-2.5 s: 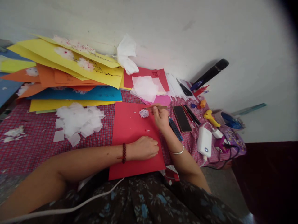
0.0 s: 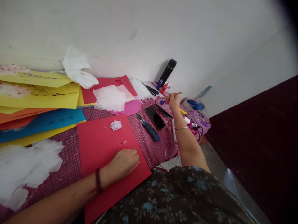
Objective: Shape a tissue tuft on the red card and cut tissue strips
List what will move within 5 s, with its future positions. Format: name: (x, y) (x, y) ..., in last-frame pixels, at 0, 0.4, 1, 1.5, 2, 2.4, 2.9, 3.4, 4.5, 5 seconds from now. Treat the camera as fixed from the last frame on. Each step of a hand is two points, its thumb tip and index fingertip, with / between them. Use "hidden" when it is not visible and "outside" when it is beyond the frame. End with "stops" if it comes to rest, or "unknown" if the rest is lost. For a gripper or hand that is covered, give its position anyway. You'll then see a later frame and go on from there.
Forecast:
thin wooden stick: hidden (141, 105) (125, 116) (125, 116) (127, 114) (127, 114) (131, 114) stops

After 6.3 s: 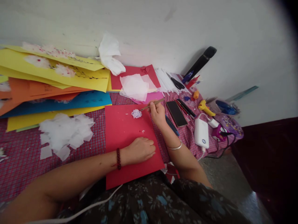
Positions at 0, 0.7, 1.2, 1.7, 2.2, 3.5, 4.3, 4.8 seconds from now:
thin wooden stick: (152, 105) (152, 105) (154, 104) (153, 105) (158, 104) (155, 105) (202, 89) (199, 95)
right hand: (151, 102)/(148, 106) (151, 102)/(147, 106) (152, 102)/(149, 106) (151, 102)/(148, 106) (157, 98)/(154, 104) (153, 101)/(151, 108) (199, 86)/(192, 89) (195, 91)/(196, 91)

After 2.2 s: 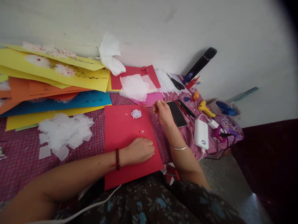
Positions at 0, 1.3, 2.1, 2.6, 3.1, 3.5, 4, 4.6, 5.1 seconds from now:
thin wooden stick: (157, 105) (155, 106) (203, 90) (199, 95) (177, 95) (154, 106) stops
right hand: (157, 99)/(154, 105) (153, 101)/(151, 108) (199, 87)/(192, 90) (195, 92)/(196, 91) (180, 89)/(174, 93) (156, 101)/(152, 106) stops

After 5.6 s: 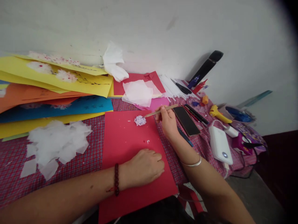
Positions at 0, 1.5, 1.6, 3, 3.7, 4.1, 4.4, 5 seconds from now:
thin wooden stick: (161, 111) (158, 113) stops
right hand: (162, 105)/(156, 111) (155, 108)/(151, 115) (155, 109)/(151, 116) (156, 109)/(151, 115) (154, 110)/(150, 116) (157, 108)/(152, 114) (155, 109)/(151, 116) (154, 109)/(151, 115)

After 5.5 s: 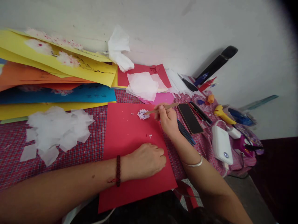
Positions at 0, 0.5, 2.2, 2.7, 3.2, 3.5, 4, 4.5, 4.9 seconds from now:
thin wooden stick: (161, 109) (160, 110) hidden (218, 97) (187, 98) (165, 109) (160, 110) (160, 110) (158, 110)

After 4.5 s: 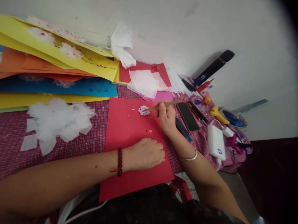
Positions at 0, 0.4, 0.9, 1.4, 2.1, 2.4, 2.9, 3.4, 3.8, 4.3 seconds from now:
right hand: (161, 102)/(154, 108) (159, 102)/(152, 108) (160, 102)/(153, 108) (155, 103)/(149, 110) (163, 101)/(157, 107) (159, 103)/(154, 109) (158, 103)/(152, 110) (159, 103)/(153, 109) (156, 104)/(151, 111) (160, 102)/(154, 108)

